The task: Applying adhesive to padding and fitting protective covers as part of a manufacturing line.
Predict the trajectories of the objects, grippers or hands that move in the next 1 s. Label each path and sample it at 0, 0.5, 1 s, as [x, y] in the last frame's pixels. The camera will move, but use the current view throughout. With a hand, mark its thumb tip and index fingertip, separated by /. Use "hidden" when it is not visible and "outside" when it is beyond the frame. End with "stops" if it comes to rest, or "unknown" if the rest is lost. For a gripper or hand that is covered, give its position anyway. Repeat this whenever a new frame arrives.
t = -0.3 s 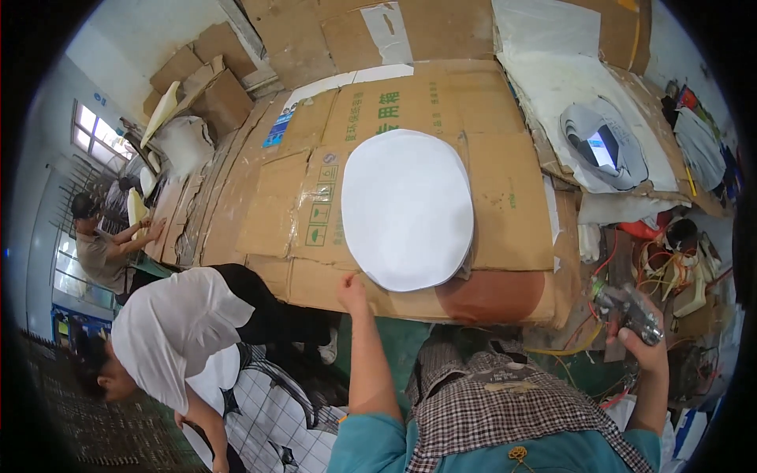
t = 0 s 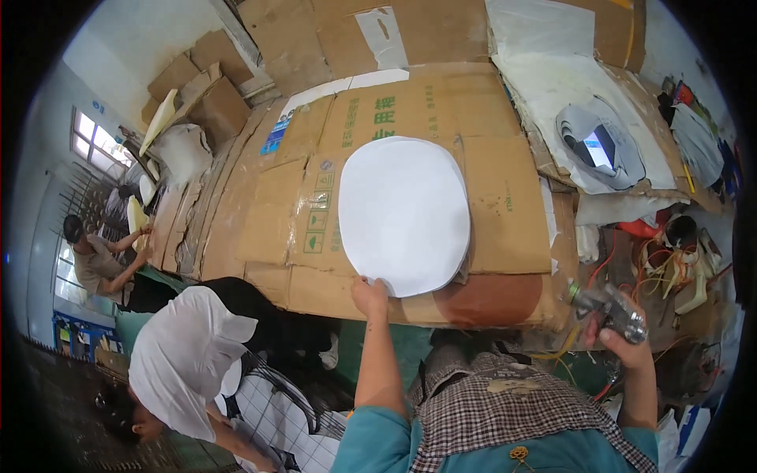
metal adhesive spray gun: [615, 311] [608, 282] [626, 294]
right hand: [603, 342]/[600, 298] [598, 305]/[596, 263] [616, 317]/[611, 277]

